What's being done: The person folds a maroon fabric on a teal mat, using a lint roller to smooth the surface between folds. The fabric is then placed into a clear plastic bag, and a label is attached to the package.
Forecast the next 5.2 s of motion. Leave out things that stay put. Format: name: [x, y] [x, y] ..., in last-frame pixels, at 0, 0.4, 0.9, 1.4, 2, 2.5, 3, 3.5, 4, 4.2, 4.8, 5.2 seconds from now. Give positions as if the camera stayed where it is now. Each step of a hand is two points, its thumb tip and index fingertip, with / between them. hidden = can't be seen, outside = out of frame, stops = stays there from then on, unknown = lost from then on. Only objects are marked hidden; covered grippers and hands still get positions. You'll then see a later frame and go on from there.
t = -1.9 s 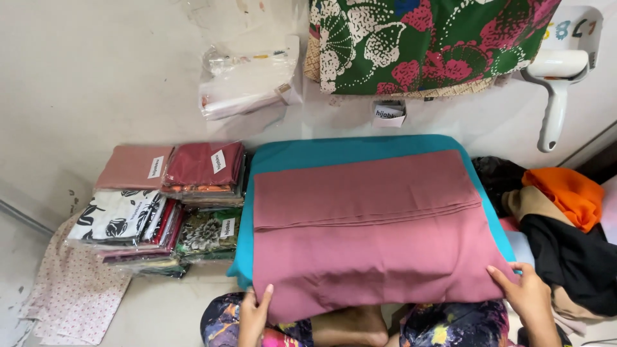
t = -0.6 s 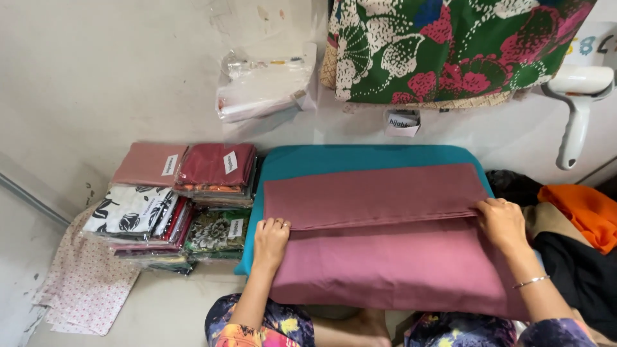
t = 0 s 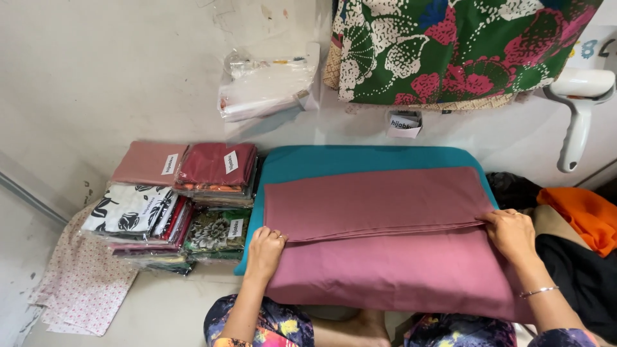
white lint roller: [581, 104] [581, 104] [496, 131] [307, 193] [334, 193] [376, 197] [422, 205] [461, 226] [474, 201] [486, 231] [297, 195] [328, 236]
left hand: [282, 243]/[285, 236] [300, 213]/[297, 207] [295, 206]/[283, 193] [287, 203]/[276, 185] [307, 208]/[298, 193] [317, 215]/[295, 194] [316, 214]/[294, 193] [314, 214]/[293, 191] [312, 215]/[292, 190] [310, 213]/[291, 190] [282, 211]/[267, 198] [297, 215]/[284, 199]
right hand: [492, 224]/[484, 217] [575, 143]/[606, 133] [484, 173]/[507, 149] [318, 216]/[313, 199] [342, 214]/[338, 196] [383, 216]/[381, 210] [427, 224]/[428, 215] [462, 253]/[470, 229] [476, 227]/[482, 203] [488, 261]/[496, 234] [309, 221]/[304, 202] [343, 260]/[338, 232]

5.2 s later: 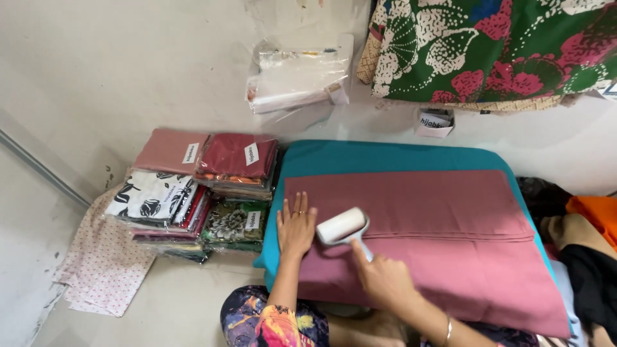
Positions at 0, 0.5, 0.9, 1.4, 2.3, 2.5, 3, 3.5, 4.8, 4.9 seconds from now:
white lint roller: [349, 236] [446, 225] [476, 206] [517, 239] outside stops
left hand: [315, 212]/[302, 194] [323, 218]/[303, 195] [324, 218]/[306, 198] [322, 218]/[302, 196] [327, 248]/[331, 227] [306, 235]/[318, 225] [300, 234]/[303, 226] [280, 260]/[288, 239] [267, 320]/[281, 298] [266, 314]/[282, 298]
right hand: [363, 262]/[359, 232] [443, 254]/[446, 224] [468, 228]/[470, 212] [507, 263]/[517, 235] [591, 172]/outside [482, 249]/[472, 222] [519, 233]/[510, 221] [549, 268]/[550, 252] [559, 321]/[564, 286] [562, 313]/[561, 286]

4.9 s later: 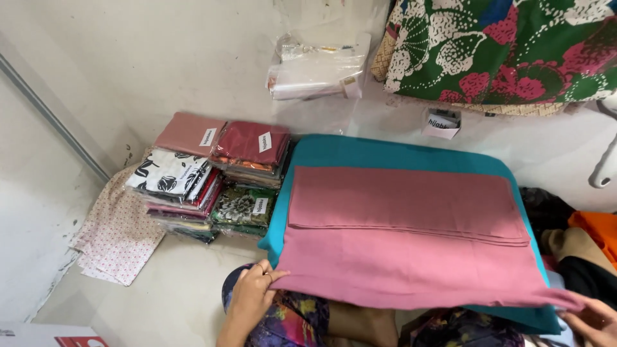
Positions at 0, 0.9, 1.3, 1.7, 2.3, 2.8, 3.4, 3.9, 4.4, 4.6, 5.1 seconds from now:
maroon-pink fabric: [410, 239] [415, 244] [412, 242] [416, 246] [406, 242] [406, 242] [412, 244] [409, 244] [415, 238] [414, 224] [410, 218]
left hand: [271, 290]/[287, 277] [312, 224]/[316, 217] [307, 231]/[312, 221] [306, 232]/[307, 225] [347, 198]/[340, 182] [345, 204]/[327, 181] [296, 274]/[277, 264] [294, 301]/[276, 274] [273, 279]/[289, 261] [287, 214]/[289, 205] [295, 188]/[294, 188]
right hand: [560, 322]/[562, 295] [528, 243]/[519, 228] [532, 247]/[521, 231] [540, 254]/[524, 235] [367, 218]/[365, 201] [490, 212]/[508, 195] [540, 332]/[558, 328] [543, 326]/[559, 322] [577, 303]/[575, 281] [572, 240]/[573, 233] [512, 191]/[514, 194]

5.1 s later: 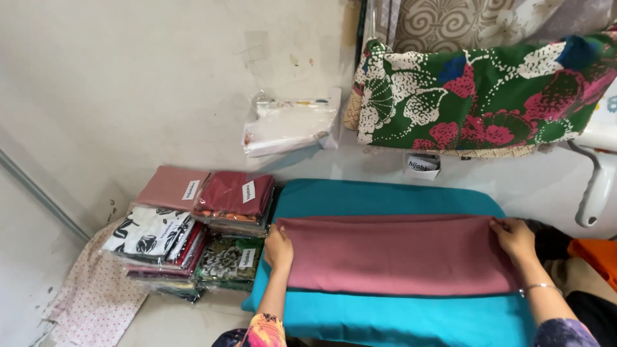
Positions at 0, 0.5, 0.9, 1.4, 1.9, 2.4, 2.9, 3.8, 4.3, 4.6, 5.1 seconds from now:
maroon-pink fabric: [395, 255] [397, 252] [401, 255] [424, 268] [409, 279] [407, 273] stops
white lint roller: [603, 160] [603, 160] [603, 160] [603, 160] [603, 160] [603, 160] [603, 160] [343, 278] [338, 275] [371, 243] [411, 256]
left hand: [280, 230]/[279, 229] [285, 231]/[285, 209] [295, 222]/[292, 221] [265, 244]/[268, 238] [290, 232]/[295, 229] [349, 247]/[347, 238] [328, 253]/[313, 230] [305, 243]/[299, 223] [306, 244]/[306, 224] [332, 255]/[319, 232] [333, 257]/[316, 231]
right hand: [493, 222]/[496, 224] [482, 219]/[485, 216] [488, 219]/[488, 216] [593, 264]/[605, 245] [519, 238]/[525, 238] [389, 265]/[390, 255] [539, 236]/[542, 243] [369, 311]/[360, 277] [345, 304]/[346, 275] [374, 271]/[379, 246] [412, 287]/[420, 259]

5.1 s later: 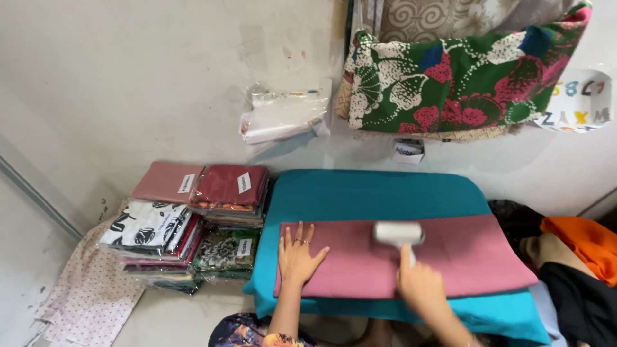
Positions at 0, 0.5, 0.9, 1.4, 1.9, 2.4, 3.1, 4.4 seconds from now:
maroon-pink fabric: [401, 258] [401, 258] [401, 258] [401, 258] [401, 258] [401, 258] [401, 258] [414, 192]
white lint roller: [402, 243] [453, 251] [479, 265] [354, 274] [388, 270] [475, 270] [569, 139] [579, 137]
left hand: [328, 250]/[310, 225] [326, 250]/[310, 226] [325, 249]/[309, 225] [317, 249]/[310, 230] [312, 253]/[301, 233] [313, 254]/[300, 233] [302, 236]/[301, 219] [266, 211]/[269, 200]
right hand: [404, 273]/[411, 246] [459, 280]/[465, 253] [485, 290]/[494, 265] [376, 305]/[370, 274] [398, 306]/[398, 273] [482, 296]/[487, 271] [562, 170]/[581, 141] [571, 210]/[566, 195]

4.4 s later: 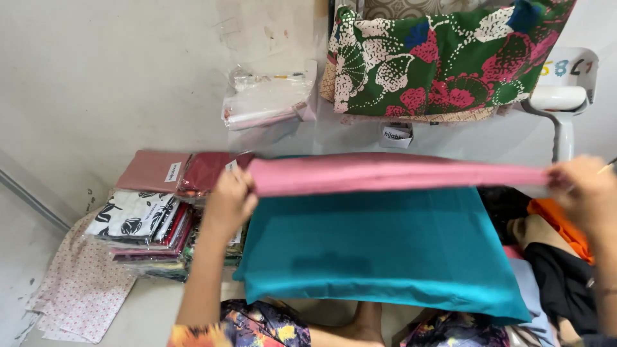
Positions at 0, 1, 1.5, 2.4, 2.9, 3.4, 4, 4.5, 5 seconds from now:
maroon-pink fabric: [397, 174] [380, 226] [377, 233] stops
white lint roller: [561, 117] [561, 117] [561, 117] [301, 217] [369, 213] [406, 233] [454, 257] [468, 247] [466, 227]
left hand: [251, 197]/[253, 186] [268, 262]/[270, 262] [310, 239]/[303, 230] [279, 227]/[270, 210] [317, 242]/[291, 216] [355, 228]/[345, 209] [397, 263]/[370, 220] [398, 261]/[374, 222] [398, 272]/[387, 235]
right hand: [552, 190]/[548, 176] [503, 264]/[503, 262] [538, 162]/[581, 137] [312, 239]/[311, 218] [374, 235]/[378, 213] [420, 251]/[424, 233] [461, 284]/[469, 258] [468, 275]/[481, 252] [462, 252]/[473, 233]

